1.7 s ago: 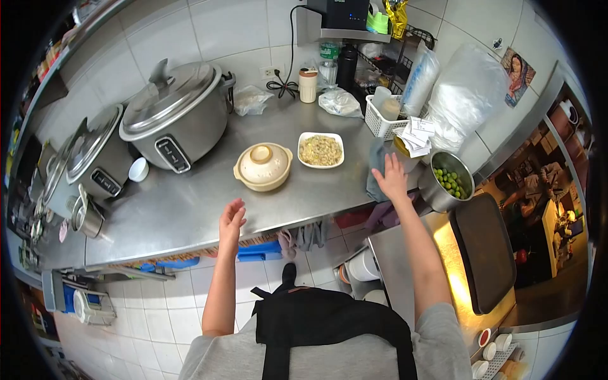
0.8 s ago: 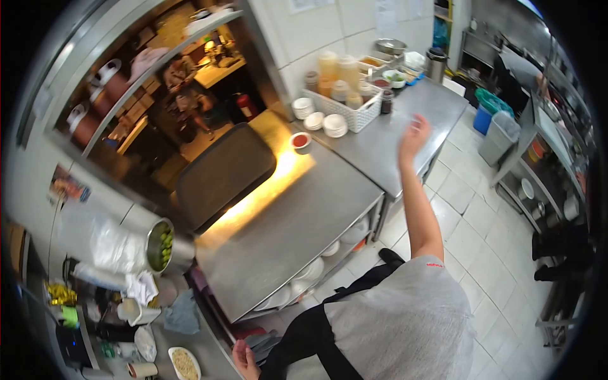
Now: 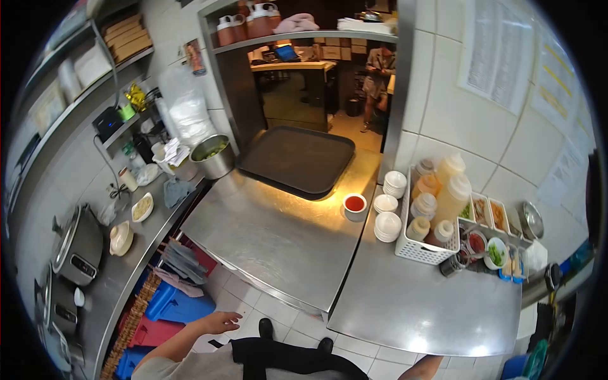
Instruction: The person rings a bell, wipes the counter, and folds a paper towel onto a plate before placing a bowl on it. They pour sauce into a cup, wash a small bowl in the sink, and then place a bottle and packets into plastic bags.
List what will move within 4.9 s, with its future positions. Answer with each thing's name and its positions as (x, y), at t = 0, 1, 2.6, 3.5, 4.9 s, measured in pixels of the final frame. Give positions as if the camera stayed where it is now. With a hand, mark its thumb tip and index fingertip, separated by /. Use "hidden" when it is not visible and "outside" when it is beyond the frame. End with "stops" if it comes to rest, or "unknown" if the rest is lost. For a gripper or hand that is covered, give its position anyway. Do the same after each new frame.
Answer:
chrome service bell: (372, 17) hidden hidden (481, 58) (451, 34)
white paper towel: hidden hidden hidden (364, 14) (334, 10)
left hand: (238, 325)/(240, 315) (177, 246)/(181, 234) unknown
right hand: (452, 317)/(453, 317) (416, 295)/(438, 288) unknown

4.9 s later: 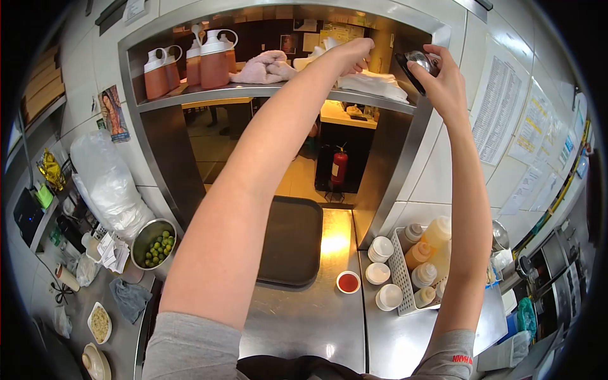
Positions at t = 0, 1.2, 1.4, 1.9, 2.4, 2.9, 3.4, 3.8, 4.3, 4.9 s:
chrome service bell: (419, 69) (380, 60) (375, 64) (373, 62) (380, 55) (388, 51) (374, 51) (371, 60) (359, 57) (352, 63)
white paper towel: (328, 51) (343, 61) (336, 56) (327, 56) (353, 79) (363, 78) (349, 61) (340, 50) (265, 43) (131, 248)
left hand: (373, 38)/(370, 51) (325, 66)/(316, 40) (315, 52)/(306, 26) (292, 44)/(299, 39) (347, 70)/(351, 60) (377, 62)/(373, 56) (318, 70)/(325, 64) (308, 27)/(310, 15) (226, 29)/(237, 19) (94, 239)/(94, 217)
right hand: (410, 59)/(427, 46) (365, 54)/(387, 42) (363, 60)/(380, 43) (364, 60)/(377, 44) (368, 46)/(388, 33) (379, 40)/(400, 31) (362, 39)/(379, 31) (357, 47)/(370, 38) (348, 54)/(363, 38) (373, 77)/(368, 63)

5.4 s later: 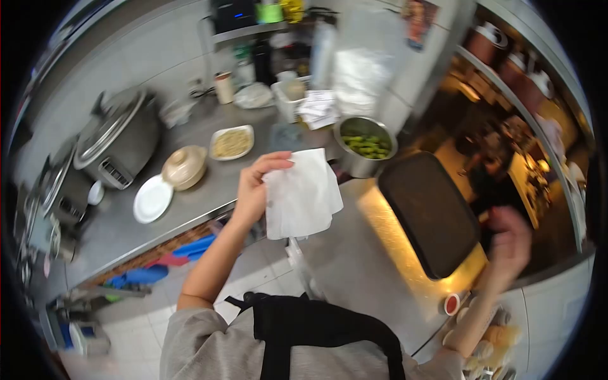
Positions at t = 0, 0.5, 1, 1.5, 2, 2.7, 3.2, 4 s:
white paper towel: (300, 193) (162, 252) (134, 240) (155, 223) (146, 217) (130, 202) (126, 201) (136, 201)
left hand: (282, 181)/(292, 163) (140, 253)/(138, 237) (122, 254)/(127, 246) (123, 227)/(136, 222) (113, 215)/(128, 213) (108, 202)/(109, 195) (112, 205)/(117, 204) (113, 200)/(123, 198)
right hand: (502, 229)/(503, 211) (163, 222)/(163, 217) (126, 212)/(129, 212) (151, 201)/(149, 206) (145, 202)/(143, 196) (127, 187)/(129, 175) (127, 193)/(128, 191) (134, 180)/(135, 186)

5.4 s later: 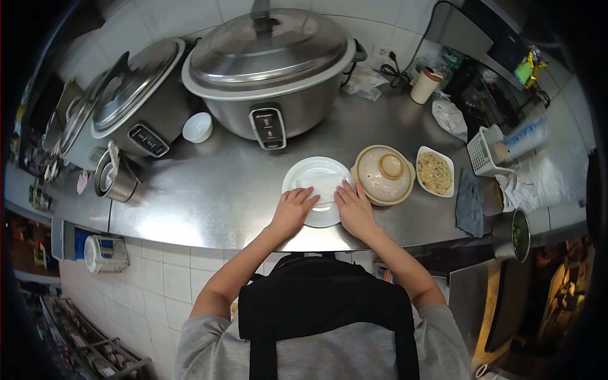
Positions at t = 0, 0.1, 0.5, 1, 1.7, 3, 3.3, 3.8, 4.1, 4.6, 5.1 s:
beige clay pot: (383, 180) (383, 180) (382, 180) (335, 179) (327, 190) stops
beige clay pot lid: (387, 171) (387, 171) (386, 171) (337, 171) (330, 182) (330, 182) (330, 182) (330, 182) (330, 182) (391, 177) (385, 156)
blue-grey wiping cloth: (469, 203) (469, 203) (469, 203) (469, 203) (469, 203) (225, 171) (204, 227) (416, 217) (464, 215) (467, 205) (466, 209)
left hand: (307, 207)/(316, 194) (310, 204)/(319, 191) (357, 170)/(356, 158) (306, 180)/(308, 162) (288, 185)/(285, 159) (161, 274)/(157, 261) (168, 248)/(165, 232) (286, 178)/(287, 171) (315, 157)/(316, 163) (391, 176)/(395, 152) (386, 142)/(383, 132)
right hand: (344, 205)/(339, 191) (356, 200)/(351, 186) (412, 181)/(410, 176) (371, 173)/(370, 161) (456, 190)/(458, 184) (206, 173)/(210, 156) (199, 243)/(190, 225) (425, 228)/(424, 217) (461, 212)/(469, 205) (462, 198)/(472, 192) (422, 213)/(430, 202)

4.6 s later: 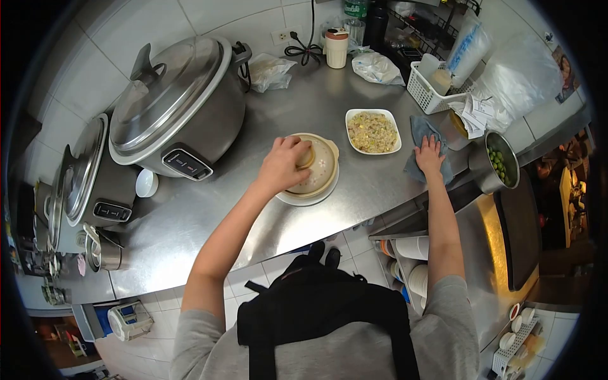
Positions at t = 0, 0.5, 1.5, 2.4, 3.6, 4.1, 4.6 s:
beige clay pot: (309, 171) (309, 171) (322, 188) (487, 289) (491, 293) (490, 312) (490, 317)
beige clay pot lid: (306, 161) (292, 142) (319, 181) (487, 286) (496, 289) (493, 311) (498, 324)
blue-grey wiping cloth: (427, 150) (428, 155) (428, 155) (428, 155) (486, 304) (465, 333) (485, 368)
round white plate: (306, 182) (306, 182) (330, 200) (479, 285) (481, 292) (481, 307) (479, 314)
left hand: (305, 160)/(301, 134) (285, 129)/(285, 119) (292, 175)/(295, 170) (495, 229)/(492, 218) (502, 279)/(500, 265) (489, 313)/(489, 294) (500, 329)/(517, 320)
right hand: (417, 145)/(427, 134) (369, 180)/(373, 165) (361, 172)/(354, 167) (505, 304)/(505, 299) (510, 313)/(508, 307) (482, 337)/(484, 338) (486, 367)/(490, 369)

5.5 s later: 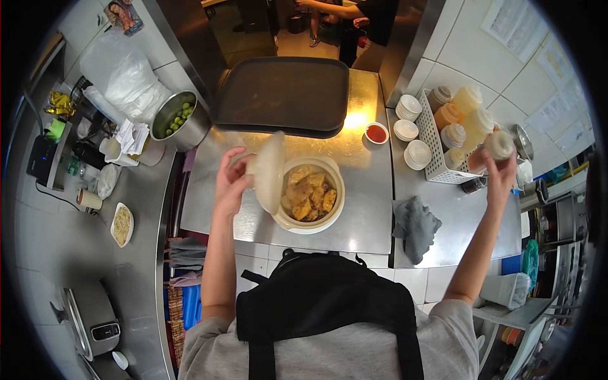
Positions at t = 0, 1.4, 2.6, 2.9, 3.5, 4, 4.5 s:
beige clay pot: (308, 194) (308, 194) (306, 196) (307, 195) (146, 241) (129, 280) (115, 267)
beige clay pot lid: (269, 172) (307, 194) (304, 193) (305, 191) (139, 238) (124, 281) (110, 267)
round white plate: (309, 203) (309, 203) (302, 203) (304, 201) (153, 245) (138, 282) (126, 269)
squeeze bottle of dark brown sauce: (491, 152) (403, 206) (469, 156) stops
left hand: (261, 178)/(255, 153) (306, 194)/(304, 164) (269, 195)/(262, 185) (281, 202)/(271, 185) (143, 257)/(136, 245) (130, 298)/(128, 294) (99, 238)/(89, 235)
right hand: (484, 150)/(496, 138) (399, 194)/(400, 185) (349, 174)/(348, 169) (336, 172)/(336, 167) (153, 216)/(159, 207) (125, 262)/(125, 252) (258, 176)/(258, 162)

